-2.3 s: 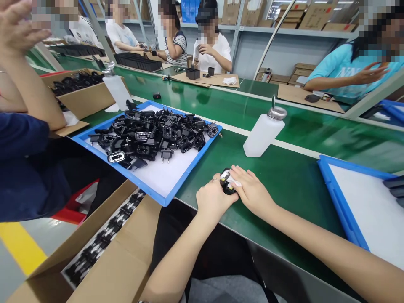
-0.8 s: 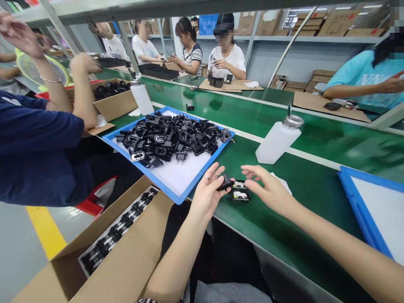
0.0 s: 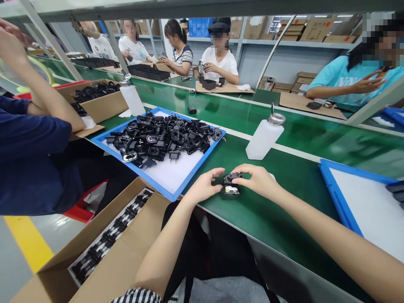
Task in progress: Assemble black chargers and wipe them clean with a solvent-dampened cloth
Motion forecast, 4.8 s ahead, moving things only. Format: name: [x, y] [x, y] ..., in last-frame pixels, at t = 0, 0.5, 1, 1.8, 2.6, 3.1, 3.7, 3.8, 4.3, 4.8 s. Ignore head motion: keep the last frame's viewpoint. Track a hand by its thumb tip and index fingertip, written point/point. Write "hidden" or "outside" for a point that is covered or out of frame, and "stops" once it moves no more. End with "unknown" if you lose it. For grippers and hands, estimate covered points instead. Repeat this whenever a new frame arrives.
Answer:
black charger body: [193, 110] [193, 110] [193, 110] [193, 110] [223, 116] [213, 109] [255, 155] [253, 177] [255, 178] [256, 179]
black pronged charger cap: hidden hidden hidden hidden hidden hidden hidden hidden [243, 183] [232, 191]
left hand: [219, 184]/[225, 169] [225, 181]/[226, 165] [227, 179]/[226, 171] [227, 180]/[225, 174] [191, 157]/[191, 148] [194, 153]/[192, 150] [198, 152]/[199, 149] [197, 149]/[199, 144] [240, 181]/[236, 173] [233, 198]/[232, 182]
right hand: [233, 178]/[231, 176] [231, 173]/[228, 170] [232, 178]/[231, 173] [235, 182]/[231, 176] [223, 122]/[235, 116] [214, 119]/[219, 108] [243, 166]/[249, 149] [243, 183]/[249, 170] [245, 183]/[233, 175] [232, 193]/[226, 189]

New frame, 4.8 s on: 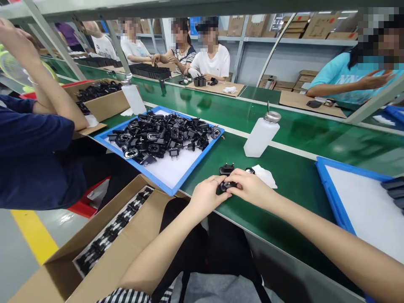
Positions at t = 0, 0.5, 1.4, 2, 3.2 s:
right hand: [229, 188]/[223, 185] [233, 188]/[230, 185] [235, 188]/[238, 191] [260, 184]/[248, 163] [268, 186]/[269, 191]

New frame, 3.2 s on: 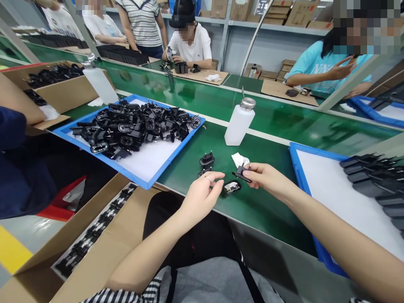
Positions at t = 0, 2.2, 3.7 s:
black charger body: [207, 163] [207, 163] [331, 173]
black charger body: [204, 174] [204, 174] [330, 187]
black charger body: [232, 187] [239, 185] [332, 202]
black pronged charger cap: [207, 158] [207, 158] [337, 169]
black pronged charger cap: [205, 171] [205, 171] [334, 183]
black pronged charger cap: [242, 173] [240, 184] [332, 196]
left hand: [222, 181]/[225, 175] [230, 197]/[234, 197] [349, 222]/[341, 153]
right hand: [240, 172]/[243, 177] [241, 190]/[239, 189] outside/[392, 235]

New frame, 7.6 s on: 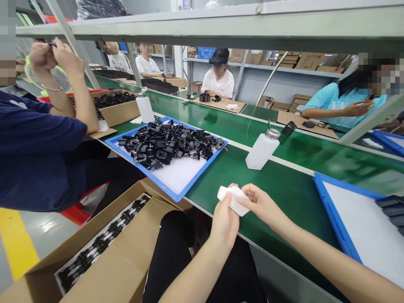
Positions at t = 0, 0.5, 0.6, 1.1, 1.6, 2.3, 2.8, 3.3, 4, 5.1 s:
white wiping cloth: [234, 199] [232, 194] [230, 196] [234, 199] [236, 197] [247, 182] [282, 125] [280, 127] [282, 124] [276, 127]
left hand: [230, 191]/[234, 184] [218, 186]/[229, 181] [215, 186]/[227, 182] [225, 188]/[230, 182] [234, 191]/[237, 184] [224, 185]/[224, 176] [233, 189]/[234, 181] [237, 190]/[237, 181] [238, 192]/[239, 183] [242, 194]/[241, 184]
right hand: [238, 195]/[242, 195] [235, 188]/[236, 190] [234, 194]/[235, 197] [231, 190]/[230, 191] [237, 202]/[235, 195] [250, 183]/[247, 178] [287, 125]/[283, 129] [280, 130]/[275, 123] [280, 126]/[273, 128] [277, 130]/[269, 125]

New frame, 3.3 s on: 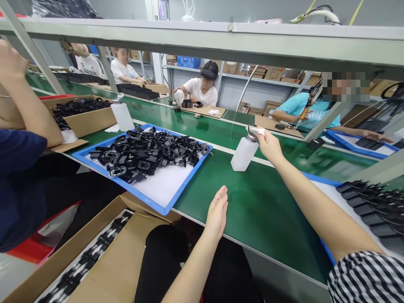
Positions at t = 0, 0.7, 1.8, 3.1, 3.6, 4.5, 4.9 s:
left hand: [225, 194]/[225, 185] [227, 196]/[227, 187] [231, 198]/[229, 188] [231, 200]/[231, 190] stops

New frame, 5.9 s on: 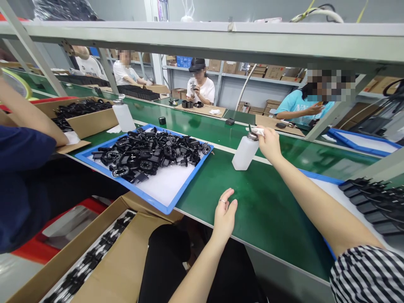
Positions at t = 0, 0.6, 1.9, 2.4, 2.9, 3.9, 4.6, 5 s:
white wiping cloth: [258, 131] [255, 134] [234, 197] [234, 198] [235, 199] [234, 203] [232, 181] [231, 187]
black charger body: [162, 120] [162, 120] [162, 120] [162, 120] [162, 120] [219, 125] [224, 196] [224, 199]
right hand: [257, 135]/[251, 129] [257, 136]/[251, 130] [234, 186]/[226, 195] [236, 189]/[227, 196] [237, 191]/[228, 197] [235, 196]/[226, 201] [237, 179]/[229, 176] [238, 186]/[227, 182]

